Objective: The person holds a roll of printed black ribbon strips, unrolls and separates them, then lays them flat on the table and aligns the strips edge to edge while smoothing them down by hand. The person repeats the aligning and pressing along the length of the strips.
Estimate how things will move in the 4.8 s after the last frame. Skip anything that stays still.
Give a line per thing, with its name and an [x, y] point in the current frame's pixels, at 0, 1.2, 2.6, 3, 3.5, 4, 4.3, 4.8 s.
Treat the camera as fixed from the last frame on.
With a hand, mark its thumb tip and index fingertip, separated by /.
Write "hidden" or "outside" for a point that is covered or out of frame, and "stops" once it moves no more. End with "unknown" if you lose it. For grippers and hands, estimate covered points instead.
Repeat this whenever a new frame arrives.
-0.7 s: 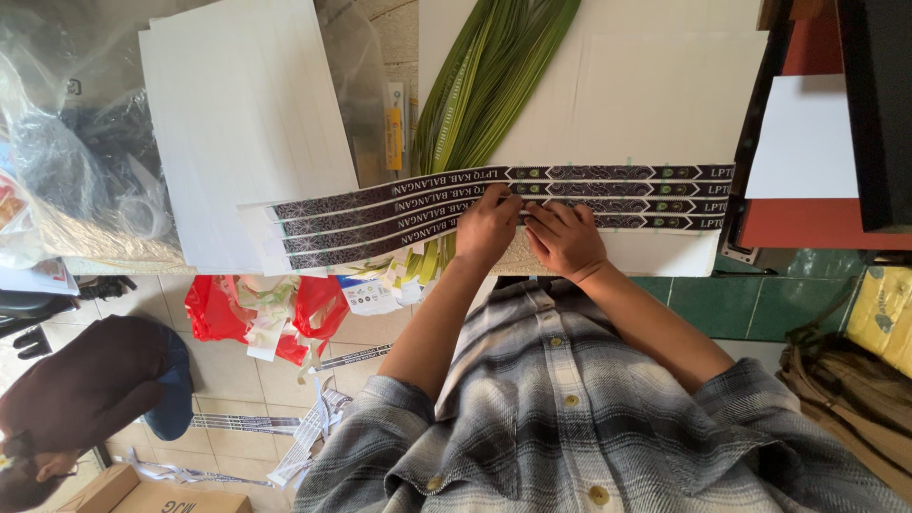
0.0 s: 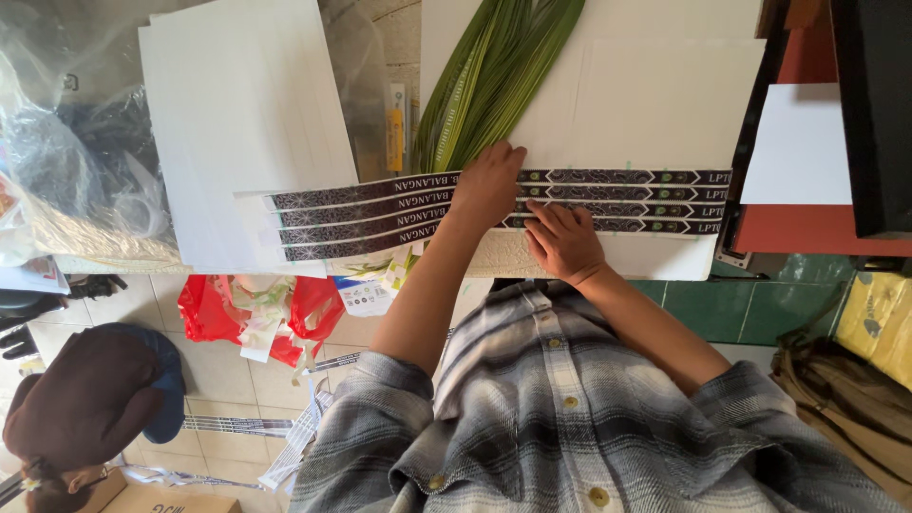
left hand: [517, 189]/[523, 152] [521, 204]/[521, 188] [513, 174]/[521, 165] [510, 169]/[518, 168] [512, 192]/[519, 188] [508, 205]/[514, 197] stops
right hand: [525, 229]/[525, 216] [524, 230]/[526, 217] [558, 193]/[542, 174] [529, 180]/[525, 170] [528, 184]/[527, 174] stops

